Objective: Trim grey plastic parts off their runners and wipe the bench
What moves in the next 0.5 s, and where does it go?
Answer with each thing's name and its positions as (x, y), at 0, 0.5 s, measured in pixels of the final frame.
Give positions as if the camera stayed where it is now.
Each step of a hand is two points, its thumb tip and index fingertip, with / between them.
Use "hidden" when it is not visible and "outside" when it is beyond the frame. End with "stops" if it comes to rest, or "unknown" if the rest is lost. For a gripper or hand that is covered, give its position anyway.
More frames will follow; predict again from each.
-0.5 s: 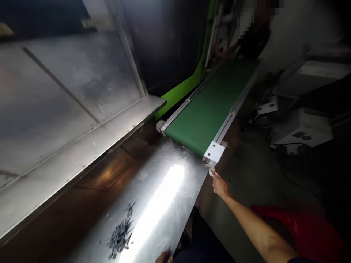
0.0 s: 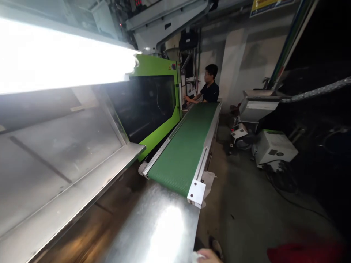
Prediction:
white wiping cloth: (197, 256) (206, 188)
right hand: (195, 255)/(198, 258) (209, 180)/(201, 180)

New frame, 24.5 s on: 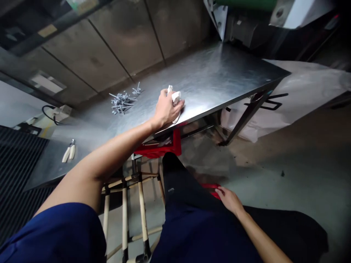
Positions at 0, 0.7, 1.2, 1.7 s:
white wiping cloth: (175, 97) (214, 174) (253, 198) (263, 193)
red plastic stool: (211, 191) (228, 187) stops
left hand: (184, 100)/(179, 92) (213, 179)/(220, 167) (213, 182)/(210, 180) (203, 183)/(202, 181)
right hand: (217, 186)/(216, 186) (214, 169)/(209, 160) (249, 197)/(245, 191) (262, 190)/(254, 181)

